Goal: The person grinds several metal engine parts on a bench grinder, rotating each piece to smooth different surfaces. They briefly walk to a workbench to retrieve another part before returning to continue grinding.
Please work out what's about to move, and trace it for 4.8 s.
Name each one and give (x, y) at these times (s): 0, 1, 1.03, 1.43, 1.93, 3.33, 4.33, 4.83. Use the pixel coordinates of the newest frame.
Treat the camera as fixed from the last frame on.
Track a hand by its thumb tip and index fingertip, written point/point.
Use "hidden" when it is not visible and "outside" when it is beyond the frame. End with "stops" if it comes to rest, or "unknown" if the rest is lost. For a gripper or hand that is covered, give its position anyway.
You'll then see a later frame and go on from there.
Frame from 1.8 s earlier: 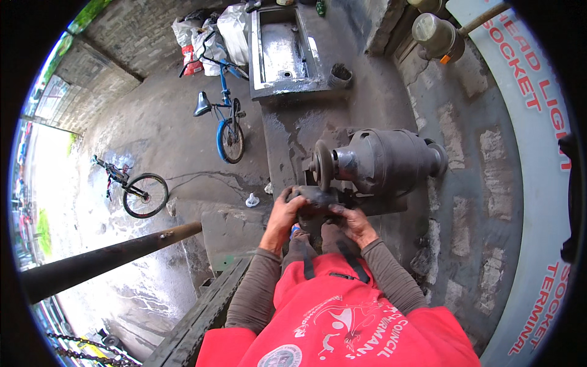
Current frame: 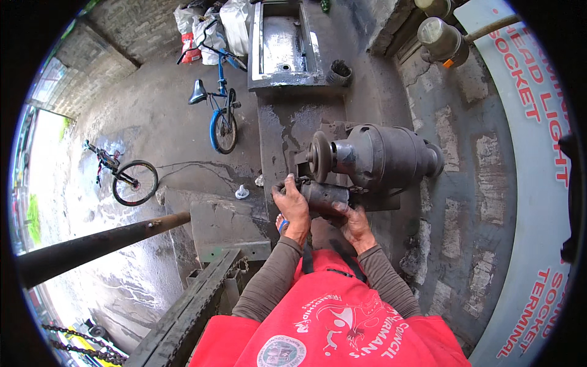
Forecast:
dark cylindrical metal engine part: (319, 198) (321, 196) (322, 196) (324, 191) (301, 184) (304, 191) (316, 192) (316, 190)
left hand: (287, 176)/(288, 178) (286, 170)/(283, 175) (291, 169)/(288, 174) (293, 172)/(287, 176) (268, 161)/(266, 166) (274, 180)/(264, 175) (298, 178)/(305, 184) (321, 207)/(305, 177)
right hand: (335, 207)/(333, 195) (331, 200)/(326, 194) (334, 201)/(329, 196) (342, 195)/(334, 189) (318, 189)/(311, 182) (323, 189)/(316, 191) (326, 199)/(322, 186) (330, 195)/(323, 186)

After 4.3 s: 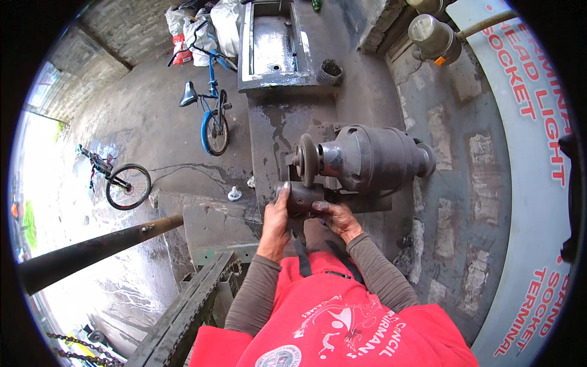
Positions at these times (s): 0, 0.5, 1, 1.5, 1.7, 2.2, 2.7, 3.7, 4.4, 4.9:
dark cylindrical metal engine part: (305, 199) (305, 197) (299, 203) (297, 204) (297, 205) (299, 207) (302, 212) (300, 207) stops
left hand: (286, 185)/(294, 191) (310, 214)/(293, 184) (307, 219)/(286, 196) (297, 197)/(288, 192) (296, 204)/(290, 197) (292, 192)/(298, 196) (292, 203)/(300, 211) (291, 192)/(300, 198) (302, 221)/(296, 193) (307, 221)/(295, 193)
right hand: (315, 206)/(312, 193) (319, 202)/(312, 192) (312, 218)/(309, 204) (309, 200)/(306, 194) (309, 207)/(306, 196) (307, 201)/(307, 190) (320, 211)/(314, 191) (320, 192)/(315, 188) (311, 211)/(314, 194) (313, 211)/(313, 192)

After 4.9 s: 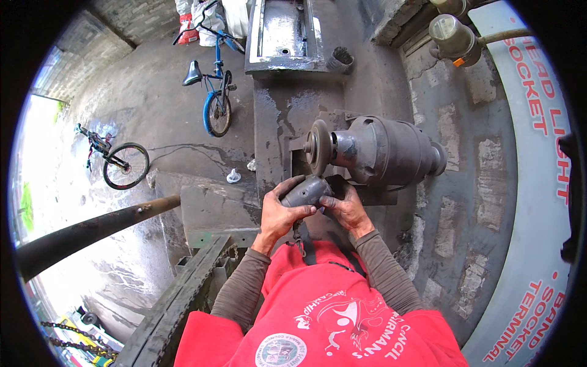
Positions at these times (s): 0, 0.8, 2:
left hand: (313, 211)/(302, 180) (304, 196)/(293, 177) (299, 195)/(284, 176)

